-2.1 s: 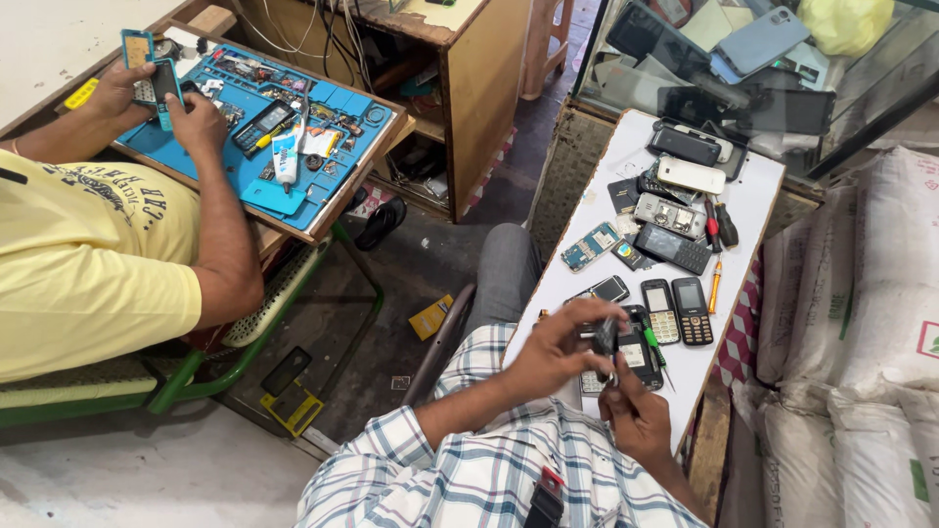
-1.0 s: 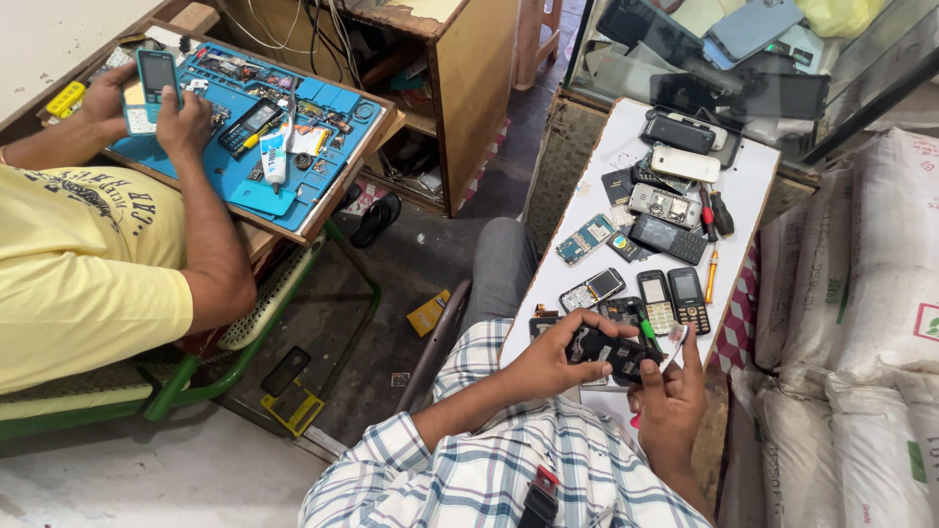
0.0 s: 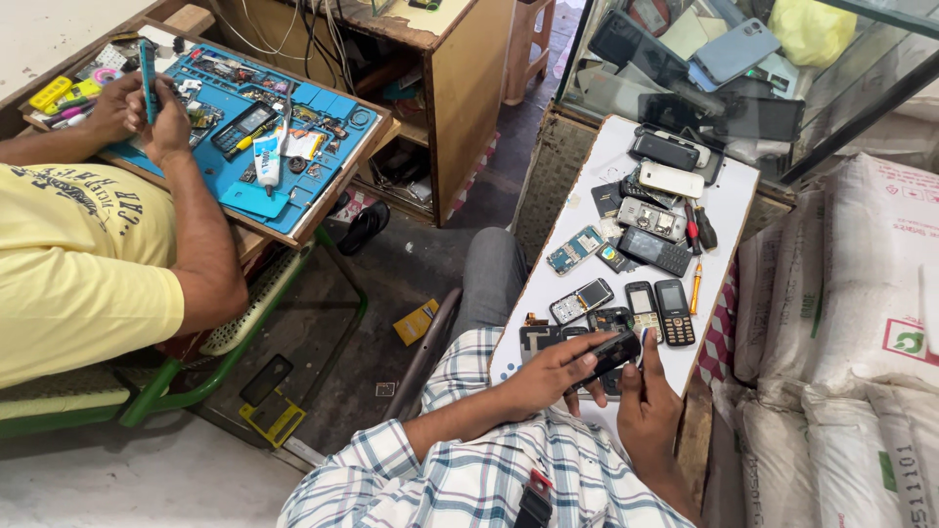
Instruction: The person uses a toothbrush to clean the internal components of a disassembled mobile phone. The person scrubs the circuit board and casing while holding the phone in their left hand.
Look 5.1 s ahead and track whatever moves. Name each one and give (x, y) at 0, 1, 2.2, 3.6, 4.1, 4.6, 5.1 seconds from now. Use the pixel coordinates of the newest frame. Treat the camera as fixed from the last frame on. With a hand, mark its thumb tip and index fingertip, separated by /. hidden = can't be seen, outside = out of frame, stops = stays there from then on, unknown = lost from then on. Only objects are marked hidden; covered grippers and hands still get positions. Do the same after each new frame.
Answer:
toothbrush: (643, 362) (636, 370) (629, 371) stops
left hand: (594, 357)/(616, 338) (607, 372)/(627, 335) (607, 371)/(623, 331) (606, 367)/(621, 329) (604, 367)/(618, 328) (611, 379)/(631, 341) (605, 370)/(618, 331)
right hand: (627, 366)/(649, 331) (625, 376)/(645, 345) (620, 379)/(638, 341) stops

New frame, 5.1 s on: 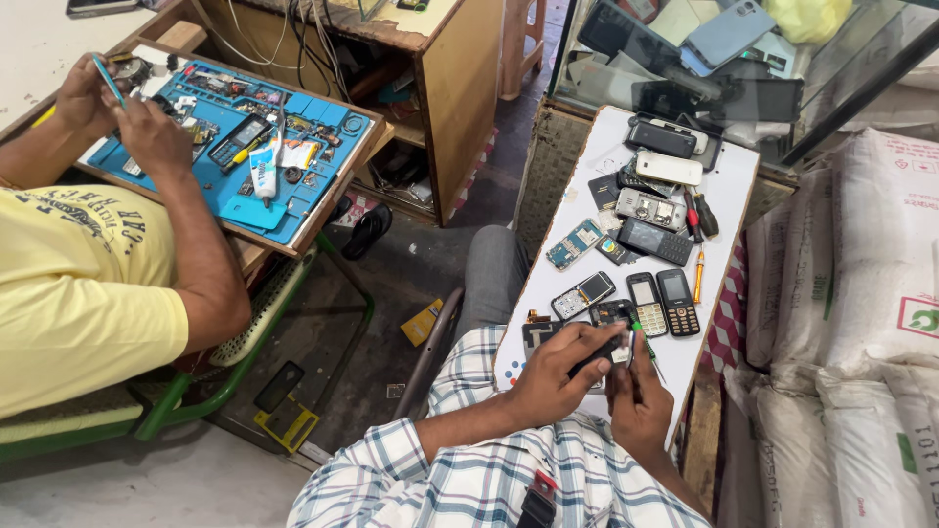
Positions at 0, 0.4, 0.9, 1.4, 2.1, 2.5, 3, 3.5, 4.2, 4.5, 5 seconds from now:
right hand: (621, 370)/(640, 331) (618, 369)/(634, 332) (616, 371)/(634, 333) (613, 373)/(629, 336) (618, 371)/(634, 332) (616, 374)/(634, 336) (609, 381)/(618, 350) (613, 379)/(627, 347) (616, 372)/(635, 333) (618, 371)/(638, 333) (614, 370)/(630, 334)

